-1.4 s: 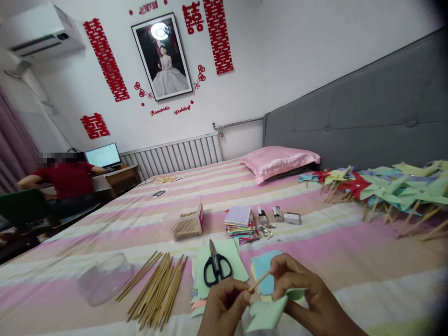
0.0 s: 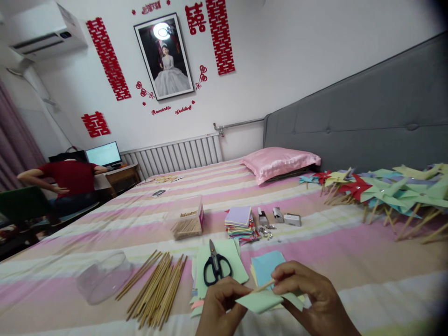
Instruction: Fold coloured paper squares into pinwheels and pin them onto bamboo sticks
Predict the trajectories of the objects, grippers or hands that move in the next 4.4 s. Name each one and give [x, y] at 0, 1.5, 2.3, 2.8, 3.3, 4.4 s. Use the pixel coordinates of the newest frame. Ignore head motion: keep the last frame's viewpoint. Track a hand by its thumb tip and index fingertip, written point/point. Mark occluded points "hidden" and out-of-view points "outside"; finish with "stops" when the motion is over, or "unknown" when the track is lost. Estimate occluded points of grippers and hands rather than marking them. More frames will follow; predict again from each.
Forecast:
light green paper pinwheel on a bamboo stick: [267, 299] [268, 299] [270, 299] [271, 299] [270, 295] [257, 250]
left hand: [255, 300]/[257, 297] [251, 297]/[253, 295] [253, 300]/[256, 296] [253, 298]/[257, 297] [256, 301]/[261, 301] [265, 280]/[264, 280]
right hand: [276, 298]/[277, 296] [277, 297]/[277, 296] [279, 294]/[279, 297] [280, 293]/[278, 296] [280, 286]/[280, 290] [272, 268]/[276, 286]

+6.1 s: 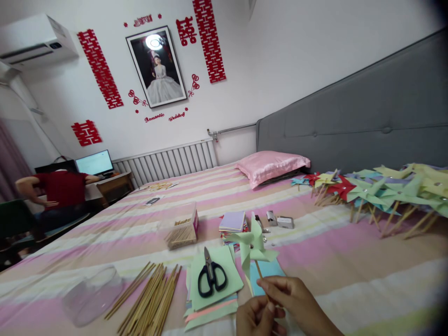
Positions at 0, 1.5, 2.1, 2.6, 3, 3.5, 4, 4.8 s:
light green paper pinwheel on a bamboo stick: [252, 247] [254, 244] [240, 260] [239, 262] [237, 263] [236, 271] [240, 265] [244, 261]
right hand: [260, 280]/[271, 305] [259, 286]/[259, 302] [251, 307]/[259, 329] [250, 310]/[257, 330] [250, 311]/[259, 333] [252, 326]/outside [251, 321]/outside [250, 313]/[259, 335]

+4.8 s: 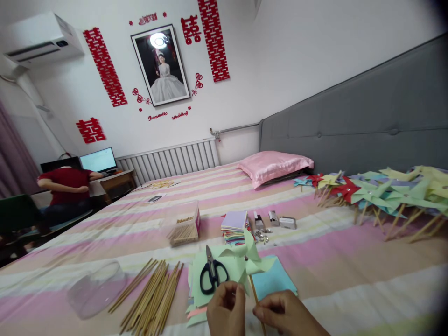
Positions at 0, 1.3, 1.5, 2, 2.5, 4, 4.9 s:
light green paper pinwheel on a bamboo stick: [246, 259] [259, 241] [258, 243] [257, 242] [259, 244] [255, 241] [247, 256]
left hand: [242, 282]/[241, 292] [270, 297]/[271, 303] [271, 297]/[272, 303] [266, 294]/[267, 300] [268, 296]/[269, 302] [266, 295]/[268, 301] [239, 281]/[235, 276]
right hand: [253, 311]/[261, 333] [261, 283]/[261, 299] [261, 285]/[261, 303] [277, 260]/[272, 255] [273, 265]/[273, 273] [287, 250]/[277, 255] [257, 299]/[261, 309]

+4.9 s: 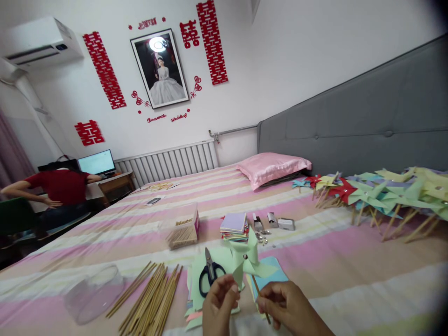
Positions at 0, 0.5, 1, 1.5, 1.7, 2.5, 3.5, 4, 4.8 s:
light green paper pinwheel on a bamboo stick: [246, 258] [234, 282] [234, 284] [234, 285] [234, 285] [239, 275] [233, 291] [232, 294] [236, 280]
left hand: [238, 283]/[234, 278] [235, 281]/[232, 276] [236, 283]/[233, 282] [235, 283]/[232, 282] [235, 283]/[232, 283] [204, 285]/[214, 316] [216, 296]/[227, 331] unknown
right hand: [256, 300]/[260, 311] [259, 328]/[256, 330] [260, 331]/[257, 330] outside outside [260, 322]/[259, 332] [267, 329]/[260, 333] [267, 327]/[259, 333] [265, 318]/[262, 325]

